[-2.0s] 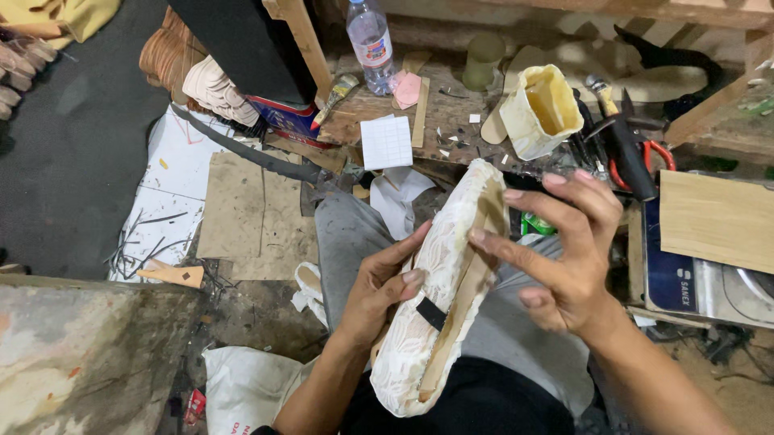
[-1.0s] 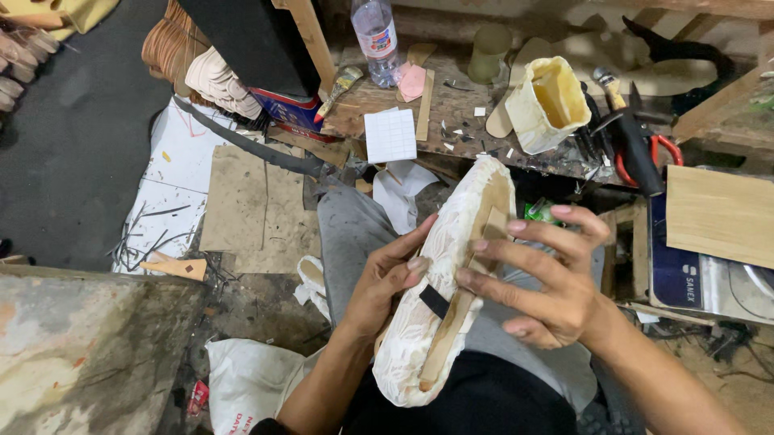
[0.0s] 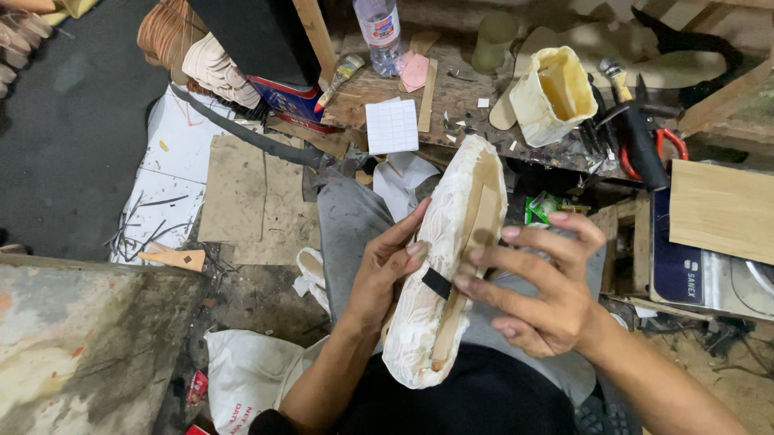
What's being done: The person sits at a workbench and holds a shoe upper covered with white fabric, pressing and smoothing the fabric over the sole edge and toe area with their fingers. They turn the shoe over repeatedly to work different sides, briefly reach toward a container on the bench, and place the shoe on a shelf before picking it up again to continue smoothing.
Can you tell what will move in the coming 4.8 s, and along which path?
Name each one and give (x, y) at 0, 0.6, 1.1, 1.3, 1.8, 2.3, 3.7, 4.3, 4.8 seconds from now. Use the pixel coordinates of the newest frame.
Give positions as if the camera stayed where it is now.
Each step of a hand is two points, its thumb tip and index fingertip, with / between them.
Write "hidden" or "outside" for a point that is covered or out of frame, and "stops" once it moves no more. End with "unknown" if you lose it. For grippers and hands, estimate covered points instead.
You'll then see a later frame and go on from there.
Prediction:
white fabric-covered shoe with black tab: (445, 263) (417, 244) (397, 257) (416, 246) (447, 255) (446, 254) (432, 248) (445, 282) (448, 303)
left hand: (415, 247)/(428, 204) (370, 232)/(419, 218) (362, 244)/(394, 217) (388, 235)/(413, 203) (421, 249)/(437, 204) (415, 250)/(432, 202) (399, 249)/(414, 198) (412, 284)/(435, 222) (403, 307)/(442, 250)
right hand: (493, 321)/(463, 275) (576, 123)/(557, 117) (547, 78)/(566, 90) (567, 170)/(526, 169) (533, 308)/(460, 259) (481, 306)/(457, 257) (459, 293)/(440, 260) (481, 333)/(458, 290) (497, 398)/(471, 357)

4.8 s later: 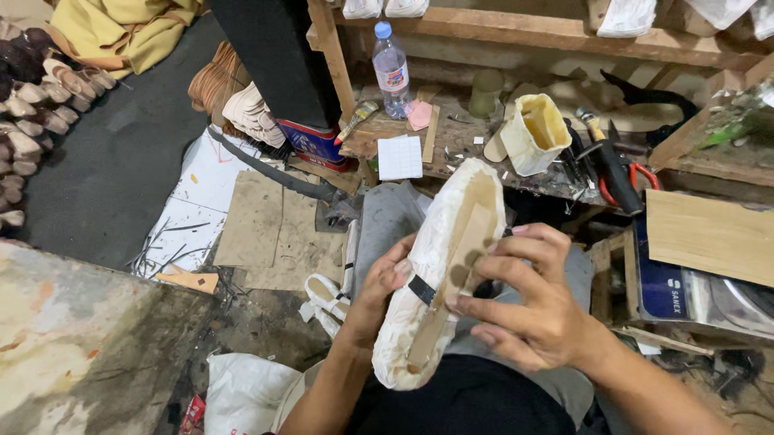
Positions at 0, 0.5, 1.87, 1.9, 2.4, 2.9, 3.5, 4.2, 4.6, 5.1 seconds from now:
white fabric-covered shoe with black tab: (440, 273) (406, 249) (419, 241) (416, 242) (408, 241) (438, 227) (437, 241) (434, 244) (432, 244) (419, 201)
left hand: (401, 267)/(436, 235) (383, 239)/(387, 214) (387, 229)/(413, 220) (385, 230)/(412, 220) (373, 232)/(397, 218) (407, 216)/(429, 204) (404, 231)/(436, 213) (401, 234)/(428, 215) (403, 236)/(425, 215) (392, 206)/(396, 177)
right hand: (477, 330)/(456, 302) (530, 117)/(542, 124) (496, 163)/(485, 164) (513, 131)/(499, 139) (532, 111)/(542, 112) (492, 216)/(444, 208) (485, 202)/(463, 178) (477, 221)/(467, 201) (465, 227)/(445, 214) (566, 185)/(554, 153)

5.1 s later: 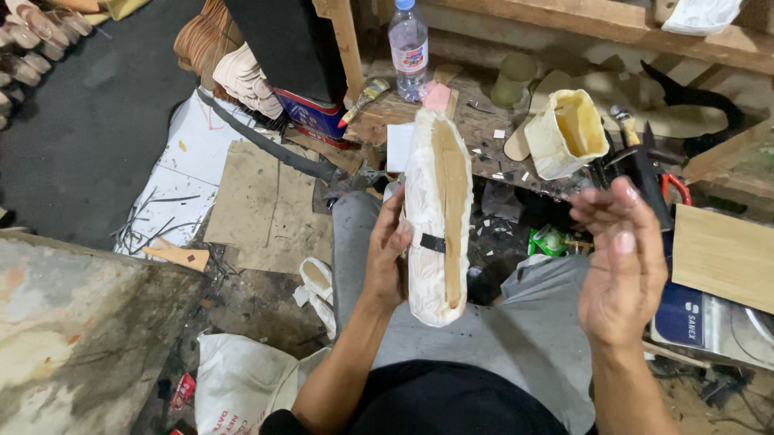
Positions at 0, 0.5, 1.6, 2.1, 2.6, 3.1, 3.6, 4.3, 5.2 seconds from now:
white fabric-covered shoe with black tab: (438, 219) (450, 214) (469, 257) (459, 249) (529, 217) (559, 11) outside outside outside
left hand: (408, 227)/(411, 185) (422, 224)/(423, 178) (440, 252)/(459, 214) (422, 236)/(472, 228) (482, 293)/(458, 218) (531, 73)/(524, 42) outside (533, 190)/(515, 148) (459, 301)/(458, 282)
right hand: (622, 233)/(609, 189) (534, 266)/(529, 232) (501, 282)/(482, 248) (576, 219)/(597, 156) (604, 224)/(652, 174) (609, 288)/(659, 261) (637, 338)/(686, 321) (570, 302)/(617, 286) (549, 298)/(591, 273)

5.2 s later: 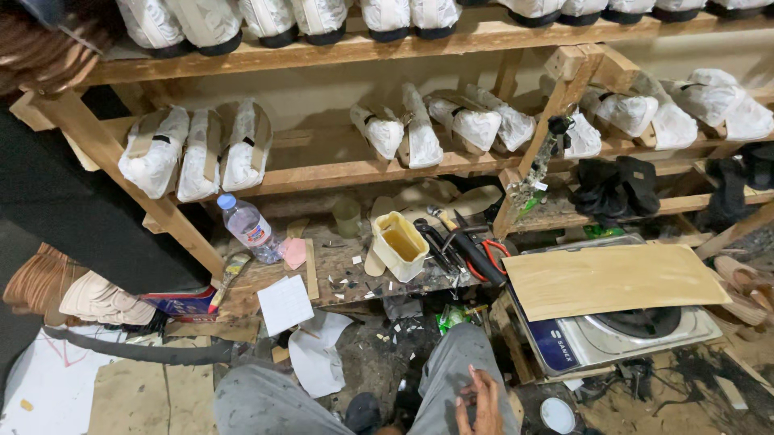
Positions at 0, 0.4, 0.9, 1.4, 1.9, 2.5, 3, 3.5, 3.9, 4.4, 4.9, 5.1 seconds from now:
white fabric-covered shoe with buckle strap: (246, 146) (246, 146) (246, 146) (246, 146) (246, 146) (246, 146) (246, 146) (249, 142) (259, 145) (264, 147) (270, 150) (270, 150)
left hand: (388, 431)/(382, 409) (390, 428)/(382, 413) (404, 417)/(395, 410) (420, 417)/(410, 416) (308, 314)/(310, 299) (237, 205)/(200, 176) (252, 187)/(228, 139) (259, 182)/(228, 128) (278, 187)/(259, 141) (272, 190)/(265, 148) stops
right hand: (452, 387)/(468, 348) (449, 383)/(461, 346) (456, 391)/(468, 355) (471, 395)/(486, 360) (452, 378)/(464, 344) (448, 368)/(466, 332) (457, 369)/(477, 340) (459, 376)/(470, 344) (458, 382)/(472, 346) stops

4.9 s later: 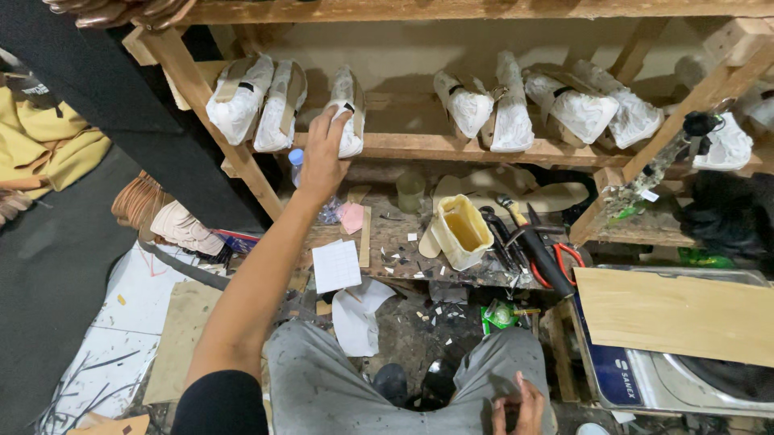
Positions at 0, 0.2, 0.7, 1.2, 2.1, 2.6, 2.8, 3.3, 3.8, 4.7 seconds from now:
white fabric-covered shoe with buckle strap: (347, 111) (347, 111) (327, 103) (364, 336) (349, 406) (299, 413) (296, 416) (376, 347) (398, 349) (392, 352)
left hand: (351, 155)/(350, 112) (346, 155)/(348, 111) (338, 131)/(309, 98) (301, 346)/(311, 322) outside/(297, 385) outside/(265, 406) outside/(265, 410) (367, 385)/(342, 349) (386, 410)/(370, 389) (383, 411)/(369, 390)
right hand: (496, 387)/(522, 355) (497, 387)/(524, 354) (498, 392)/(522, 362) (508, 381)/(529, 363) (480, 336)/(476, 301) (439, 228)/(464, 220) (462, 202)/(477, 220) (508, 308)/(473, 292) outside/(407, 355) (417, 416)/(402, 367)

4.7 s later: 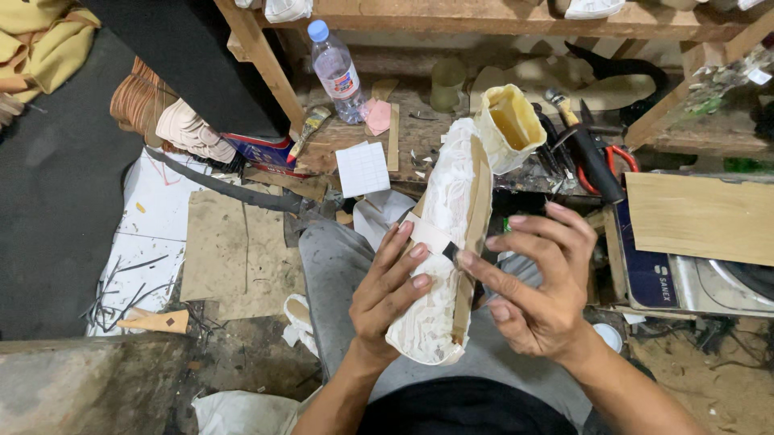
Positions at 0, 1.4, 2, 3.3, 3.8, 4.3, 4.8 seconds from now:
white fabric-covered shoe with buckle strap: (445, 244) (379, 269) (438, 234) (436, 237) (436, 236) (436, 239) (429, 235)
left hand: (441, 299)/(427, 278) (371, 309)/(349, 278) (438, 286)/(420, 262) (438, 287)/(421, 265) (443, 291)/(419, 262) (437, 281)/(424, 256) (431, 278)/(423, 251)
right hand: (488, 300)/(465, 255) (499, 107)/(517, 129) (512, 299)/(453, 235) (487, 319)/(455, 271) (492, 348)/(452, 300) (495, 317)/(459, 274) (495, 322)/(456, 286)

